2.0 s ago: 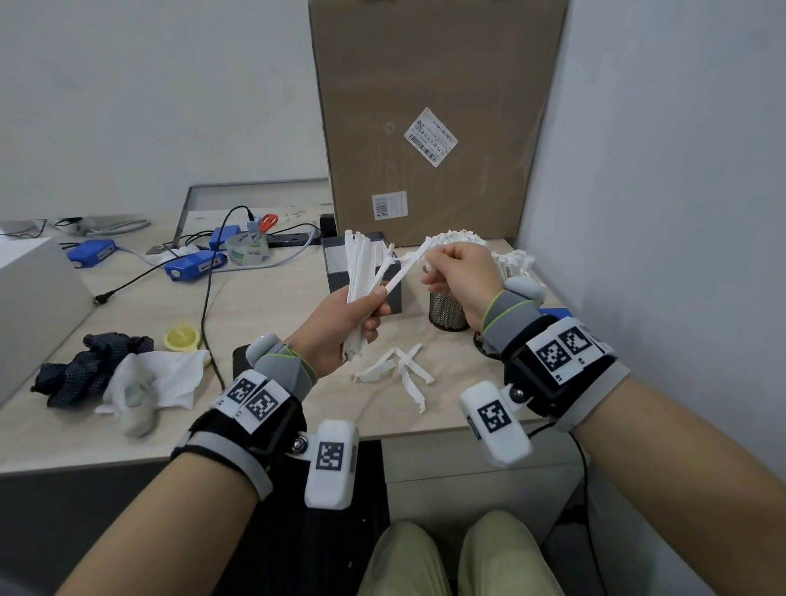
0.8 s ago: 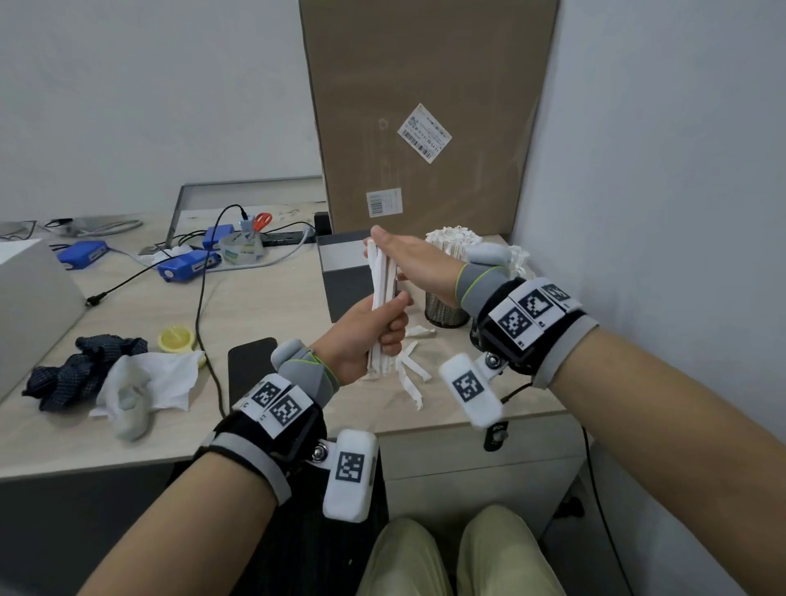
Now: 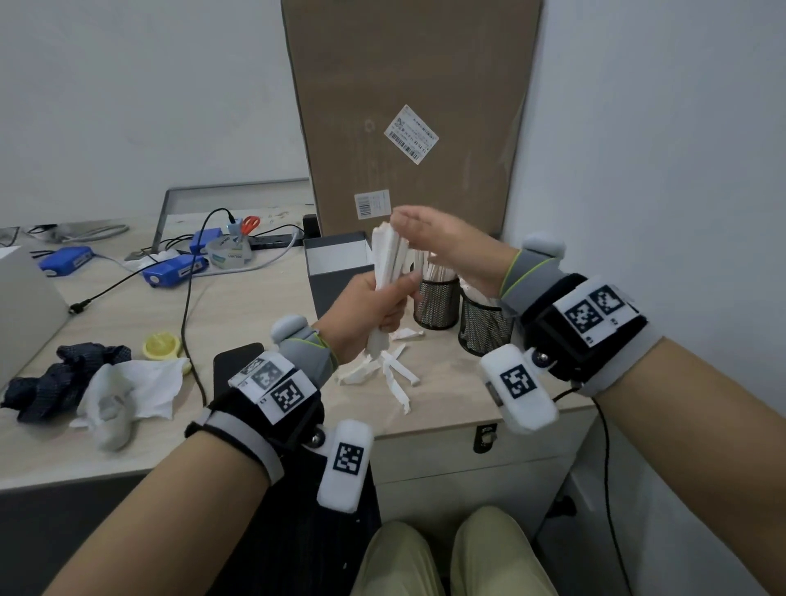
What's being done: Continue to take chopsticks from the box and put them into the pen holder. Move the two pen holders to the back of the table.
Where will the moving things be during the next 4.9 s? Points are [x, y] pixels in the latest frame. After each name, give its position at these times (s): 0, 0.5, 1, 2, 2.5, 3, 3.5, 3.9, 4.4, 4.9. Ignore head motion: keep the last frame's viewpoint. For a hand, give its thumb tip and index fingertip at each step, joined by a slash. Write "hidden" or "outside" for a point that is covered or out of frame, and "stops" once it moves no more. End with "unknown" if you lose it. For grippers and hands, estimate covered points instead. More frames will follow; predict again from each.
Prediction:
bundle of paper-wrapped chopsticks: [386, 280] [514, 216] [563, 253] [491, 279] hidden hidden hidden hidden hidden hidden
black mesh pen holder: [436, 299] [436, 299] [436, 299] [436, 299] [436, 299] [451, 288] [442, 279] [441, 236] [438, 224] [437, 222]
black mesh pen holder: [485, 320] [485, 320] [485, 320] [485, 320] [485, 320] [484, 312] [480, 313] [484, 234] [474, 226] [474, 221]
left hand: [419, 277]/[416, 300] [485, 260]/[478, 253] [521, 290]/[469, 240] [494, 254]/[469, 245] [470, 274]/[482, 263] [433, 294]/[408, 256] [452, 286]/[424, 259] [459, 236]/[426, 223] [449, 226]/[421, 211] [438, 213]/[405, 197]
right hand: [389, 216]/[383, 221] [517, 153]/[519, 190] [554, 210]/[557, 230] [485, 255]/[496, 278] [476, 256]/[471, 244] [475, 308]/[520, 256] [465, 309]/[495, 276] [469, 232]/[488, 209] [463, 227]/[477, 204] [468, 219]/[506, 183]

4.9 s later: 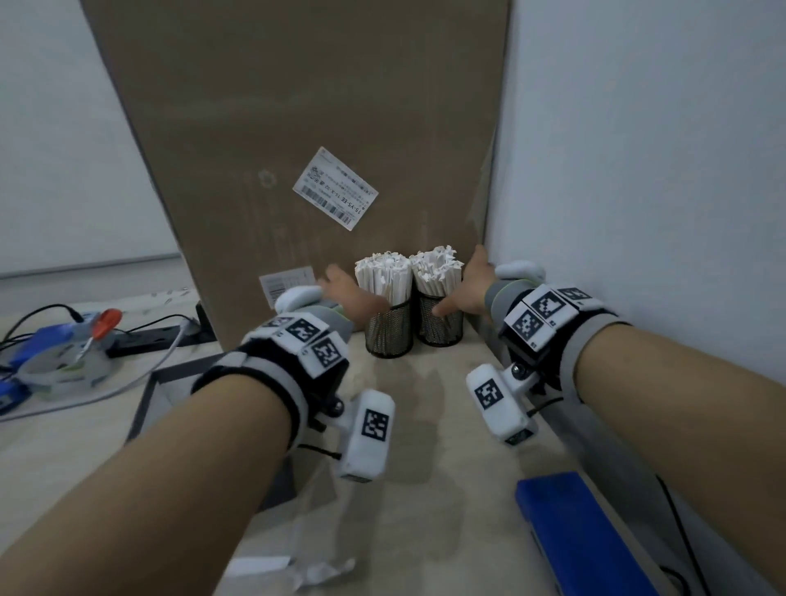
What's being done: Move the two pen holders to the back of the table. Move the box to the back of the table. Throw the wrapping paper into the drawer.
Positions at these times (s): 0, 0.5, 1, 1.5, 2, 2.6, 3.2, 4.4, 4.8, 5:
dark grey open box: [178, 399] [211, 441] [305, 364] [317, 346] stops
left hand: [384, 302]/[335, 277] [115, 426]/[118, 433] [253, 369]/[257, 366] [254, 385]/[260, 374] outside outside outside outside outside outside
right hand: [431, 307]/[481, 251] [260, 404]/[263, 429] [355, 342]/[342, 352] [328, 323]/[324, 318] outside outside outside outside outside outside

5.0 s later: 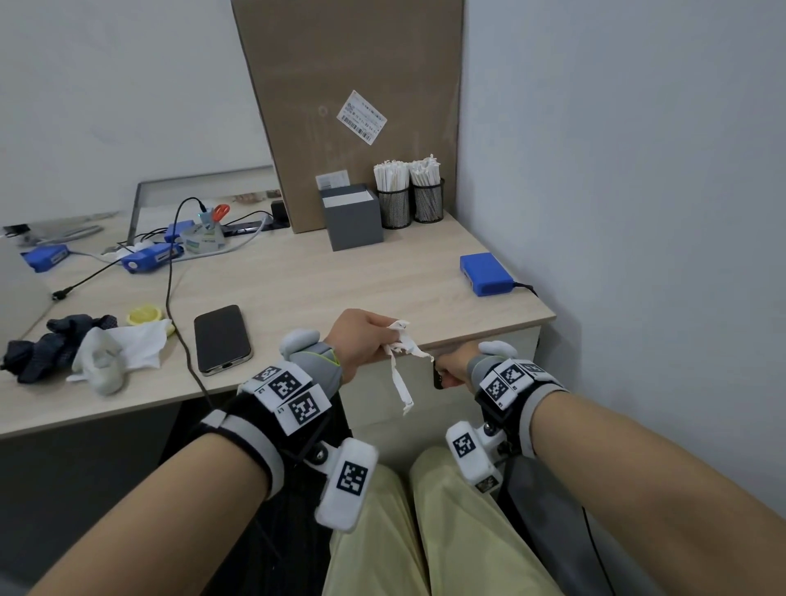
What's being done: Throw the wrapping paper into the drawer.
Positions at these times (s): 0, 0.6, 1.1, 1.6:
bunch of white paper wrappers: [402, 348] [443, 393] hidden hidden
white desk drawer with black handle: [432, 377] [465, 437] [450, 409] [432, 374]
left hand: [395, 337]/[404, 332] [451, 365]/[434, 379] [405, 311]/[420, 311] [365, 332]/[381, 329]
right hand: [442, 365]/[443, 371] [467, 430]/[474, 439] [456, 399]/[459, 406] [434, 355]/[439, 370]

